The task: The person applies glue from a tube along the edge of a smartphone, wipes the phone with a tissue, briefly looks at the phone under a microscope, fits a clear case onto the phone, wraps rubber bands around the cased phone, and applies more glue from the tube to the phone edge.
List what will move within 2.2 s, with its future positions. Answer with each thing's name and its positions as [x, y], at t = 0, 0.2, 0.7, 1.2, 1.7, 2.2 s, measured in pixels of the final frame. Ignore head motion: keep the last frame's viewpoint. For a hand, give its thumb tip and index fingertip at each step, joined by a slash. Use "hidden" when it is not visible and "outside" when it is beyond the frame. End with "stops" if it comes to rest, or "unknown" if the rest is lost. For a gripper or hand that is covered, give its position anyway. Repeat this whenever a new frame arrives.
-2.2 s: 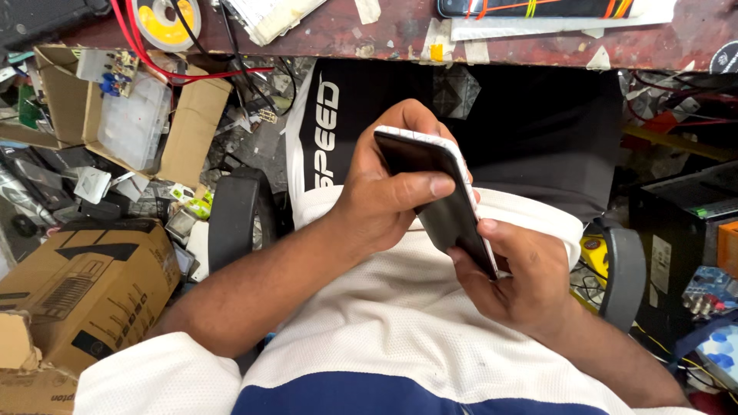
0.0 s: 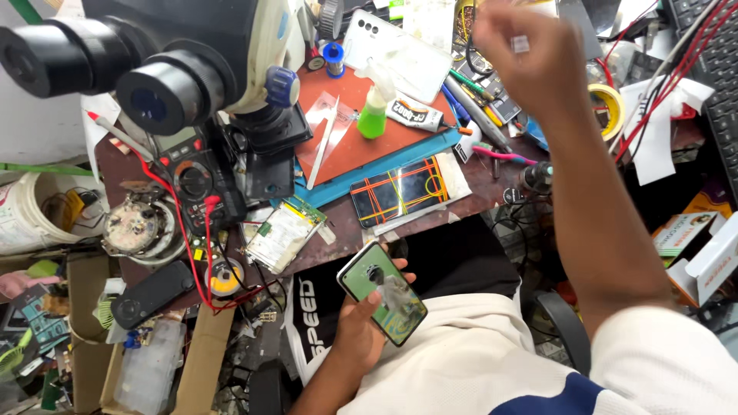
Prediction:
smartphone with white patterned back: [384, 295] [374, 297] [378, 315] [376, 313] [383, 314] [400, 300]
left hand: [377, 295]/[382, 253] [381, 291]/[382, 261] [394, 298]/[382, 289] [367, 283]/[371, 285] [360, 280]/[376, 286] [376, 266]/[390, 281]
right hand: [480, 52]/[485, 33] [468, 204]/[468, 199] [479, 234]/[460, 219] [445, 287]/[439, 286] [473, 257]/[477, 263] [484, 247]/[485, 256]

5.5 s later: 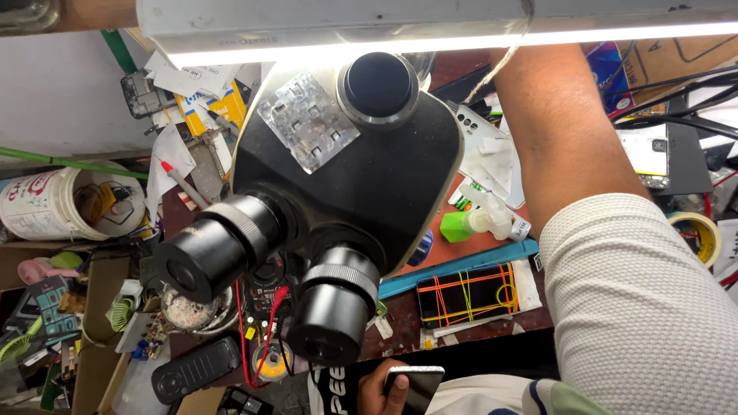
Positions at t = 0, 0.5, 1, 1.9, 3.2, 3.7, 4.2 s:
smartphone with white patterned back: [415, 390] [418, 398] outside outside outside outside outside
left hand: [405, 373]/[407, 375] [407, 378]/[410, 379] [377, 370]/[406, 408] [576, 384]/[522, 306] [525, 367]/[524, 345] [409, 376]/[418, 363] [414, 365]/[427, 363]

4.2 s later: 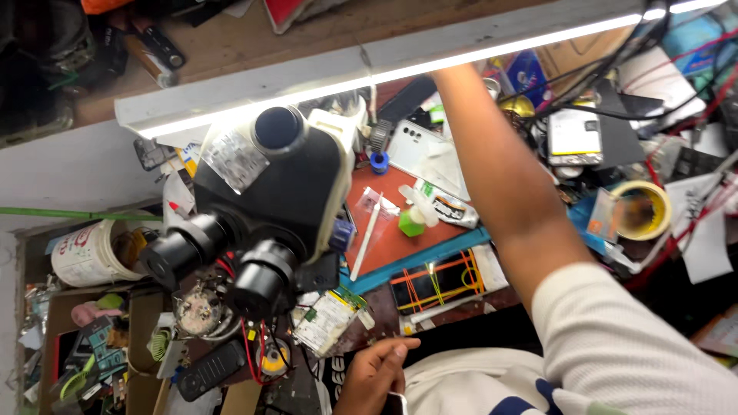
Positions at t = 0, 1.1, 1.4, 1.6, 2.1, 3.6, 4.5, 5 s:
smartphone with white patterned back: [394, 406] outside outside outside outside outside outside outside
yellow rubber band: hidden [524, 374] [547, 369] [548, 401] [515, 409] outside outside outside
left hand: [402, 351]/[416, 349] [501, 366]/[504, 376] [479, 377]/[480, 378] [502, 395]/[478, 378] outside/[495, 392] [445, 403]/[444, 395] outside/[484, 403] outside/[469, 394]
right hand: outside [566, 388]/[552, 390] [535, 379]/[531, 365] outside/[538, 389] outside/[524, 407] outside/[537, 407] outside outside

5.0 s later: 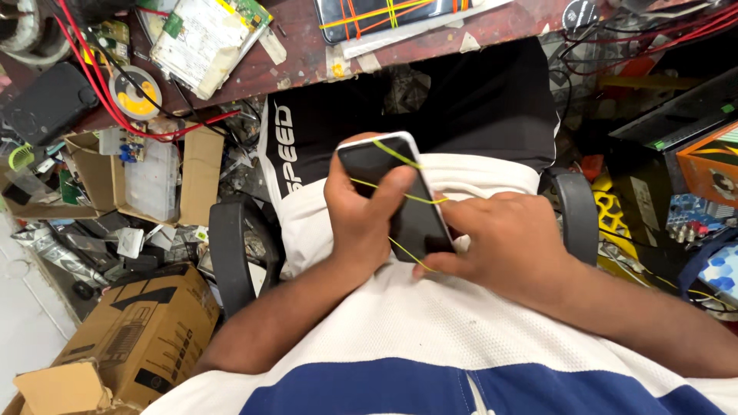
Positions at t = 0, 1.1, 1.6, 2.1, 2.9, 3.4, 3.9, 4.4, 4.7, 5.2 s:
smartphone with white patterned back: [399, 198] [386, 262] [407, 273] [417, 248] [412, 132] [424, 148] [431, 159] [429, 150] [429, 147] [427, 140]
yellow rubber band: [404, 196] [390, 290] [413, 307] [421, 278] [417, 124] [423, 132] [429, 146] [428, 142] [429, 140] [426, 128]
left hand: [409, 170]/[389, 145] [395, 324]/[375, 204] [405, 351]/[416, 222] [414, 309]/[434, 177] [372, 90]/[383, 59] [368, 111]/[395, 60] [376, 130]/[405, 78] [364, 118]/[405, 84] [364, 113]/[407, 80] [366, 104]/[395, 86]
right hand: [424, 276]/[448, 231] [440, 324]/[414, 259] [453, 342]/[420, 284] [476, 256]/[435, 221] [494, 116]/[413, 134] [475, 126]/[402, 146] [479, 133]/[408, 164] [482, 133]/[408, 150] [482, 130]/[408, 145] [482, 136]/[419, 134]

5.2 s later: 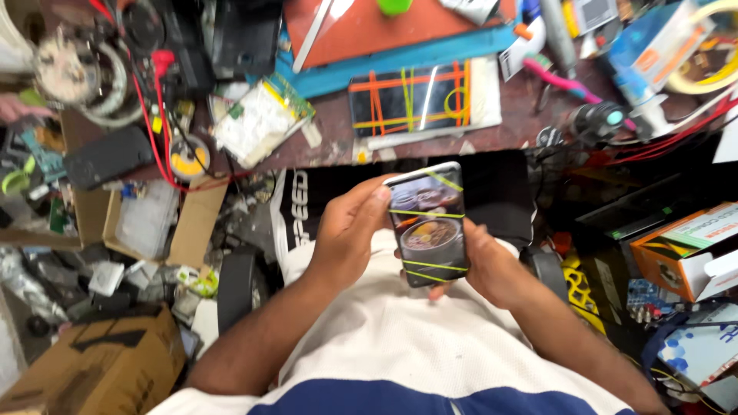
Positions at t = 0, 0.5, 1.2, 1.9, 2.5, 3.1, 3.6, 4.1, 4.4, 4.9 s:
smartphone with white patterned back: [429, 225] [506, 214] [560, 246] [563, 252] [570, 254] [557, 225] [596, 228] [437, 217] [369, 219] [374, 212]
clear phone case: hidden outside outside outside outside [523, 89] [462, 238] [411, 268] [350, 267] [349, 263]
crumpled white tissue: hidden outside outside [648, 16] [648, 16] [648, 16] [648, 16] hidden hidden hidden
yellow rubber band: [429, 214] [507, 209] [561, 241] [564, 247] [571, 249] [558, 222] [593, 229] [433, 192] [365, 200] [371, 197]
left hand: [383, 193]/[406, 179] [542, 43]/[531, 27] outside outside outside [587, 106]/outside [471, 219]/[469, 198] [390, 209]/[412, 228] [343, 241]/[376, 237] [355, 238]/[388, 229]
right hand: [475, 227]/[420, 216] [475, 251]/[480, 167] [522, 283]/[536, 192] [524, 286]/[540, 199] [531, 284]/[549, 198] [529, 243]/[545, 185] [623, 236]/[590, 188] [540, 208]/[528, 187] [536, 163]/[545, 138] [545, 161]/[527, 149]

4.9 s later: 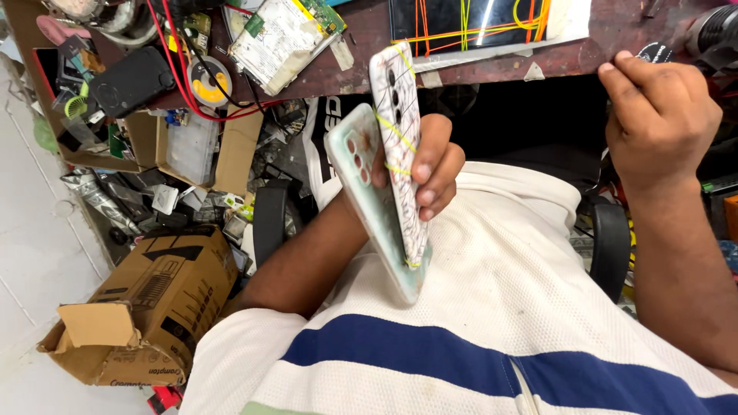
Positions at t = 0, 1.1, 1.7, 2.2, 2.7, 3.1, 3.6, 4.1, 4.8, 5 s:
smartphone with white patterned back: [400, 152] [498, 100] [626, 116] [564, 178] [509, 164] [500, 169] [513, 175] [501, 199] [488, 203] [482, 203]
clear phone case: [372, 205] [499, 184] [474, 177] [477, 160] [468, 151] [481, 162] [506, 164] [497, 189] [488, 192] [482, 192]
yellow rubber band: [398, 134] [522, 71] [635, 90] [564, 159] [510, 151] [499, 160] [503, 171] [491, 202] [468, 199] [461, 199]
left hand: [377, 181]/[415, 172] [472, 130]/[512, 136] [438, 118]/[490, 134] [434, 118]/[478, 112] [440, 133]/[492, 121] [447, 121]/[482, 126] [467, 137]/[490, 131] [481, 180]/[490, 176] [453, 176]/[460, 173] [448, 175]/[454, 173]
right hand: [627, 91]/[606, 75] [546, 132]/[517, 122] [666, 115]/[641, 93] [580, 195]/[598, 131] [517, 181]/[551, 123] [529, 181]/[545, 124] [537, 196]/[537, 134] [522, 217]/[509, 181] [538, 219]/[530, 197] [531, 212]/[530, 198]

